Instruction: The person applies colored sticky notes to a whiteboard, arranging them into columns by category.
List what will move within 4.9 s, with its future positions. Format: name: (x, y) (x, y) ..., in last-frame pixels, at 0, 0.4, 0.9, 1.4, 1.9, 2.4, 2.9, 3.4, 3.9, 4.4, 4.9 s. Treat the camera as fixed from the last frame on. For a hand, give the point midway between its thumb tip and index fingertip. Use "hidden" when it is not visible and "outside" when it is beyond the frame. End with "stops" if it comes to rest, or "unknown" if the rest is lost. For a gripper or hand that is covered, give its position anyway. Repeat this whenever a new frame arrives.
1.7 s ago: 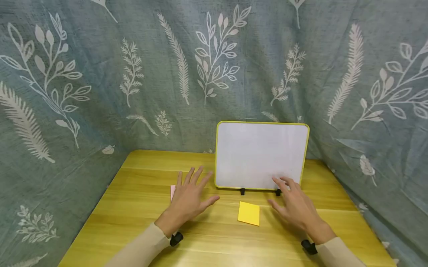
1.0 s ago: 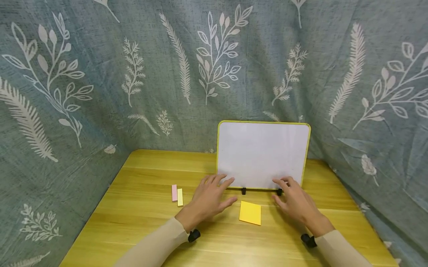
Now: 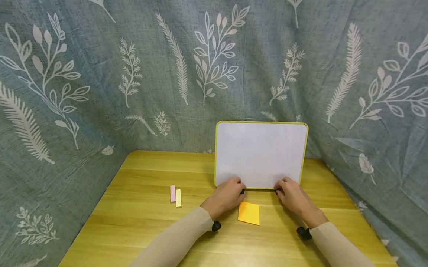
yellow-framed whiteboard: (260, 155) (260, 155) (257, 156) (250, 155) (243, 154) (233, 155) (226, 154) stops
left hand: (248, 191) (247, 188) (245, 186) (238, 186) (232, 185) (224, 185) (217, 186) (217, 187) (216, 188) (200, 189) (185, 194)
right hand: (278, 188) (278, 188) (276, 187) (269, 186) (263, 186) (255, 185) (248, 186) (248, 187) (247, 189) (243, 190) (235, 194)

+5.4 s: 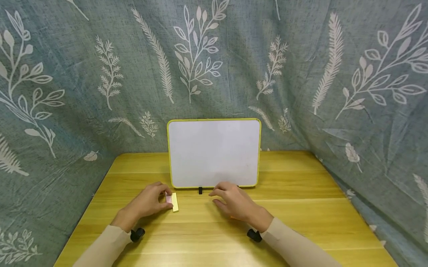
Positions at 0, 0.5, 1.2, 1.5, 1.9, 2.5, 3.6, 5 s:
narrow pink sticky note pad: (169, 200) (183, 203) stops
narrow pale yellow sticky note pad: (175, 202) (189, 206) stops
left hand: (179, 199) (191, 201) stops
right hand: (216, 197) (207, 200) (192, 202) (189, 203) (188, 206) (189, 205) (190, 198) (191, 188)

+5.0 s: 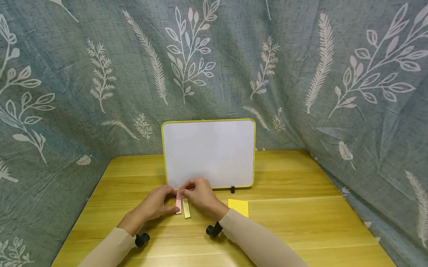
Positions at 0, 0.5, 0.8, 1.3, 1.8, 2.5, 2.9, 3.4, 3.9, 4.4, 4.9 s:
pink sticky note strip: (179, 194) (180, 192) (180, 191) (181, 189) (181, 188) (181, 179) (183, 175) (186, 167) (187, 161) (187, 152) (184, 146)
left hand: (186, 200) (186, 200) (186, 200) (187, 200) (187, 200) (186, 201) (186, 200) (187, 198) (181, 179) (175, 152) (175, 134)
right hand: (186, 190) (187, 186) (187, 184) (189, 182) (189, 181) (191, 175) (193, 172) (196, 168) (196, 164) (195, 158) (192, 152)

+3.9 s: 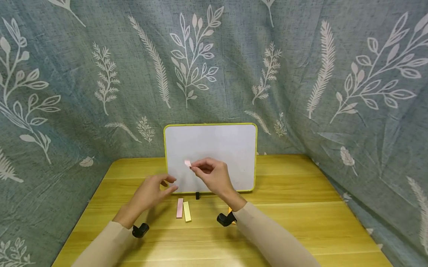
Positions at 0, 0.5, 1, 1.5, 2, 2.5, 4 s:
pink sticky note strip: (189, 164) (189, 155) (186, 149) (184, 142) stops
left hand: (183, 182) (176, 155) (178, 137) (184, 130) (184, 130) (186, 129) (189, 129)
right hand: (197, 167) (197, 161) (194, 155) (191, 149) stops

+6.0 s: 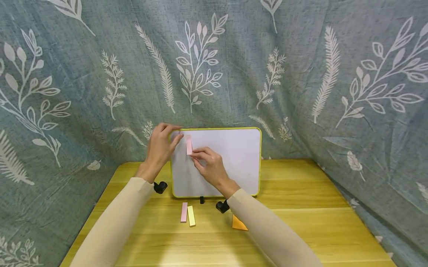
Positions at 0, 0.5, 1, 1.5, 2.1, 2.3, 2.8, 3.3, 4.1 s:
left hand: (188, 132) (187, 142) (191, 159) (191, 177) (189, 198) (189, 205) (189, 207) stops
right hand: (197, 156) (199, 161) (202, 168) (203, 177) (198, 191) (196, 195) (192, 205) (190, 213) (190, 210)

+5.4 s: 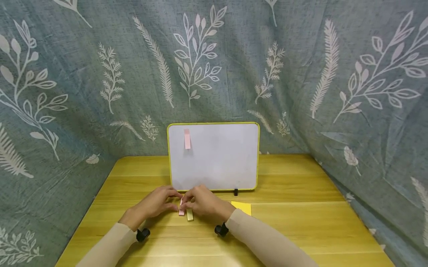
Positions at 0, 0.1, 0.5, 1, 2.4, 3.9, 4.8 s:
pink sticky note strip: (182, 202) (182, 203) (182, 202) (183, 200) (186, 190) (190, 181) (193, 171)
left hand: (188, 200) (188, 199) (189, 200) (189, 202) (189, 201) (189, 202) (187, 188)
right hand: (188, 205) (188, 205) (188, 203) (189, 197) (193, 182) (200, 175) (203, 170)

